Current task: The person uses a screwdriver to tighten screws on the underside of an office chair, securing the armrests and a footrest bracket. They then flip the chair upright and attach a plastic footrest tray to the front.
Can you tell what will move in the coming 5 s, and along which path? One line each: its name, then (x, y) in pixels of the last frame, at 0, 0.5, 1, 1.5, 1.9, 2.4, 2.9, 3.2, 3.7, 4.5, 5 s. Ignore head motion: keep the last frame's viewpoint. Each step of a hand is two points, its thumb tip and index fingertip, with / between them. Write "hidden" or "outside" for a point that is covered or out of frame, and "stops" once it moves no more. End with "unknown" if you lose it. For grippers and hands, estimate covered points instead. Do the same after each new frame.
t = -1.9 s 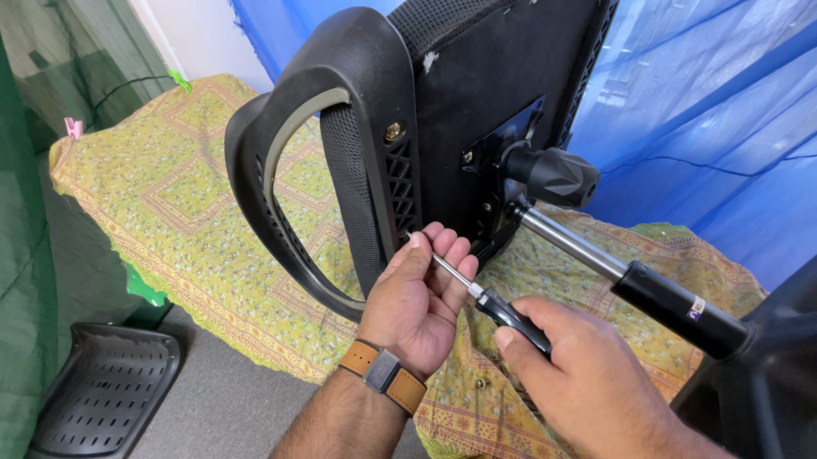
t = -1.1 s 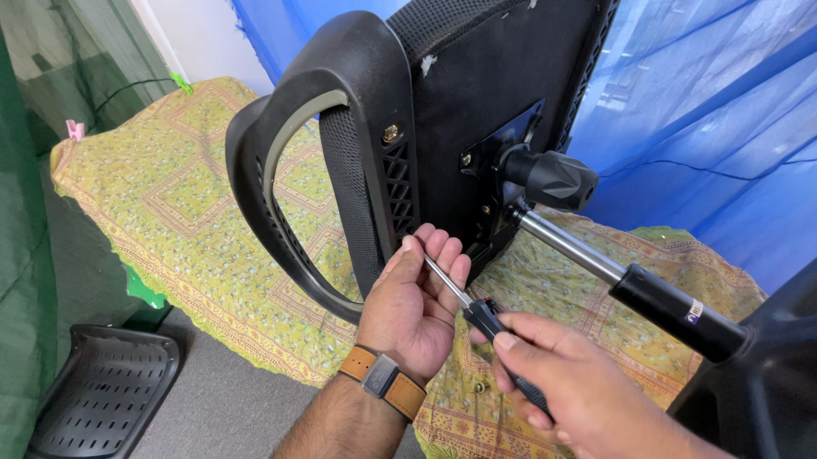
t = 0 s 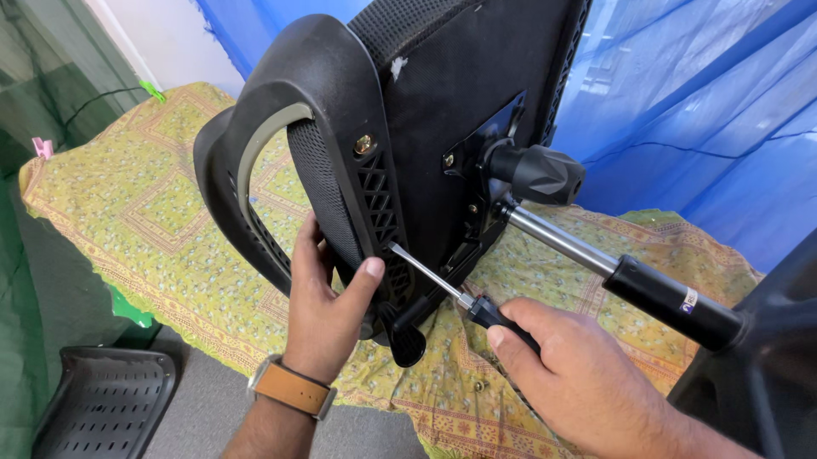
black-handled screwdriver: (483, 311) (481, 304) (482, 285) (468, 303) (473, 300) (471, 288) (482, 309) (483, 378) (442, 364) (433, 384) (427, 391)
brass screw: (392, 245) (392, 243) (390, 242) (386, 237) (392, 237) (394, 237) (294, 263) stops
left hand: (375, 265)/(325, 209) (404, 257)/(340, 210) (398, 256)/(342, 216) (397, 252)/(347, 213) (402, 252)/(351, 210) (401, 249)/(349, 209) (408, 254)/(354, 212) (387, 254)/(336, 210) (318, 347)/(312, 306) (307, 340)/(309, 321) (312, 331)/(305, 309)
right hand: (495, 335)/(513, 345) (492, 327)/(511, 333) (497, 319)/(502, 293) (468, 322)/(480, 339) (470, 295)/(470, 331) (470, 297)/(497, 315) (472, 320)/(485, 355) (479, 412)/(479, 410) (442, 390)/(447, 371) (423, 407)/(418, 394) (468, 432)/(479, 422)

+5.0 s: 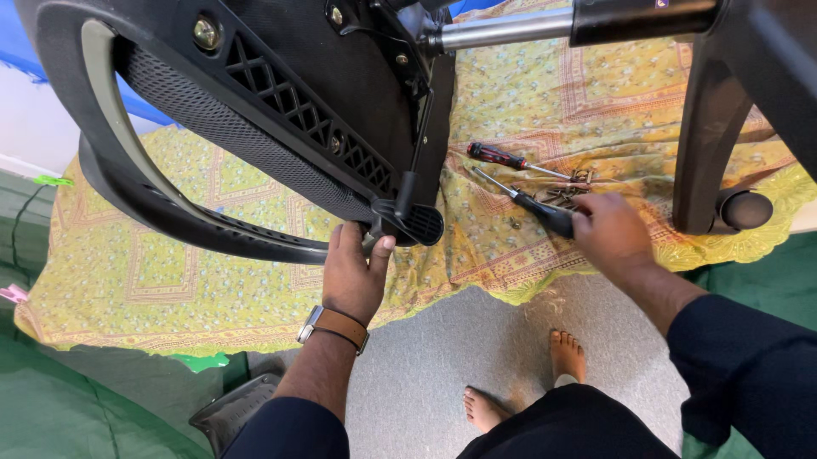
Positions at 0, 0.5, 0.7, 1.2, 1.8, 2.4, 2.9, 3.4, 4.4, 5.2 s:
black-handled screwdriver: (526, 203) (526, 203) (526, 203) (526, 203) (526, 203) (526, 203) (526, 203) (526, 203) (506, 198) (470, 202)
brass screw: hidden hidden hidden (457, 200) hidden hidden hidden hidden hidden (382, 188)
left hand: (391, 238)/(369, 229) (399, 244)/(371, 226) (399, 240)/(373, 236) (399, 242)/(376, 241) (405, 245)/(381, 248) (403, 246)/(383, 242) (406, 244)/(384, 240) (403, 233)/(374, 240) (378, 202)/(320, 209) (378, 193)/(318, 193)
right hand: (577, 216)/(579, 203) (570, 214)/(560, 209) (570, 216)/(563, 211) (463, 215)/(462, 207) (408, 214)/(408, 213) (408, 208)/(408, 210) (405, 219)/(409, 209) (403, 214)/(401, 210) (526, 227)/(529, 225) (482, 214)/(491, 218)

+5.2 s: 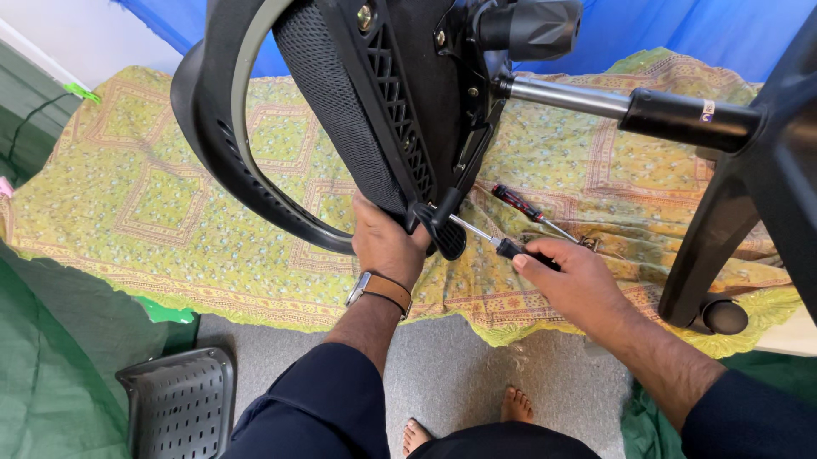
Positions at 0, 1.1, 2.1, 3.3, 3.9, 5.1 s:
right hand: (517, 263)/(520, 269) (527, 260)/(526, 270) (526, 264)/(534, 263) (520, 249)/(523, 263) (519, 247)/(522, 272) (508, 244)/(518, 274)

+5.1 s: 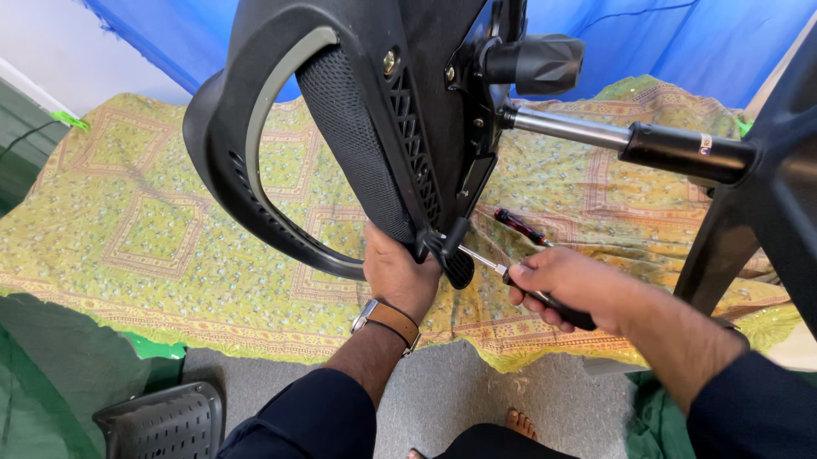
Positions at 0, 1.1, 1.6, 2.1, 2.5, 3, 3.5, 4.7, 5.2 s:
black-handled screwdriver: (513, 277) (510, 280) (589, 261) (571, 244) (569, 249) (554, 232) (559, 241) (564, 227) (557, 252)
brass screw: hidden hidden hidden hidden hidden (460, 198) (477, 201) (485, 197) (484, 205)
left hand: (434, 242)/(389, 218) (436, 243)/(387, 216) (433, 250)/(404, 218) (470, 253)/(463, 253) (457, 237)/(409, 207) (435, 189)/(393, 172) (486, 202)/(436, 170) (485, 200)/(439, 168) (491, 200)/(450, 167)
right hand: (507, 271)/(517, 301) (509, 302)/(529, 301) (586, 286)/(605, 286) (582, 264)/(583, 244) (586, 272)/(583, 255) (570, 255)/(567, 235) (574, 259)/(572, 247) (574, 236)/(577, 225) (563, 262)/(581, 266)

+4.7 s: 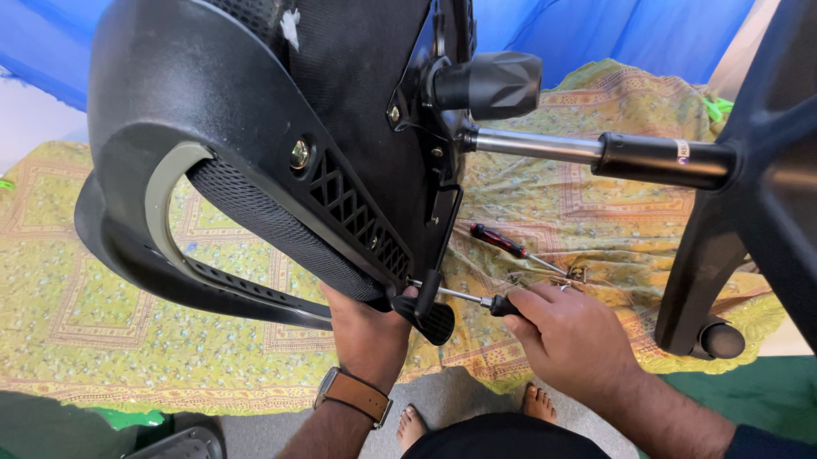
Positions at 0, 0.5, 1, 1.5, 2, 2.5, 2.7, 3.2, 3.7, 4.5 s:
black-handled screwdriver: (499, 305) (500, 321) (503, 305) (497, 291) (498, 299) (497, 308) (497, 306) (500, 310) (496, 298) (493, 307)
left hand: (411, 288)/(354, 261) (416, 290)/(365, 260) (416, 288)/(366, 263) (409, 285)/(363, 259) (416, 284)/(361, 257) (414, 283)/(363, 255) (413, 281)/(361, 252) (415, 281)/(364, 256) (412, 281)/(377, 255) (418, 282)/(373, 253)
right hand: (510, 317)/(513, 298) (507, 335)/(527, 333) (509, 311)/(522, 329) (504, 301)/(511, 291) (504, 317)/(514, 299) (496, 308)/(517, 338) (499, 320)/(514, 309) (503, 308)/(511, 331) (496, 290)/(514, 322) (490, 302)/(504, 321)

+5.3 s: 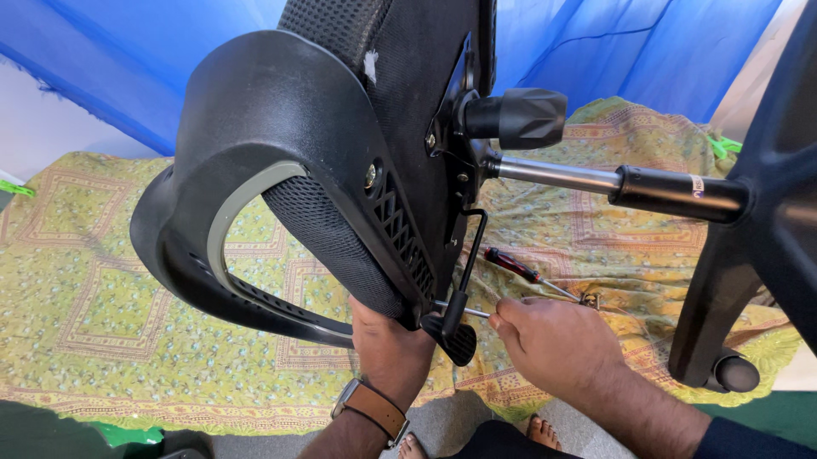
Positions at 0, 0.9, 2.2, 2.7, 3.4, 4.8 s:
black-handled screwdriver: (503, 320) (506, 320) (506, 319) (514, 331) (503, 337) (512, 344)
left hand: (435, 312)/(394, 277) (429, 310)/(391, 280) (412, 315)/(351, 320) (483, 338)/(472, 320) (467, 319)/(469, 319) (466, 347)/(468, 343)
right hand: (499, 323)/(508, 324) (479, 316)/(502, 334) (458, 302)/(493, 326) (462, 312)/(496, 338) (458, 325)/(477, 287) (525, 357)/(546, 368)

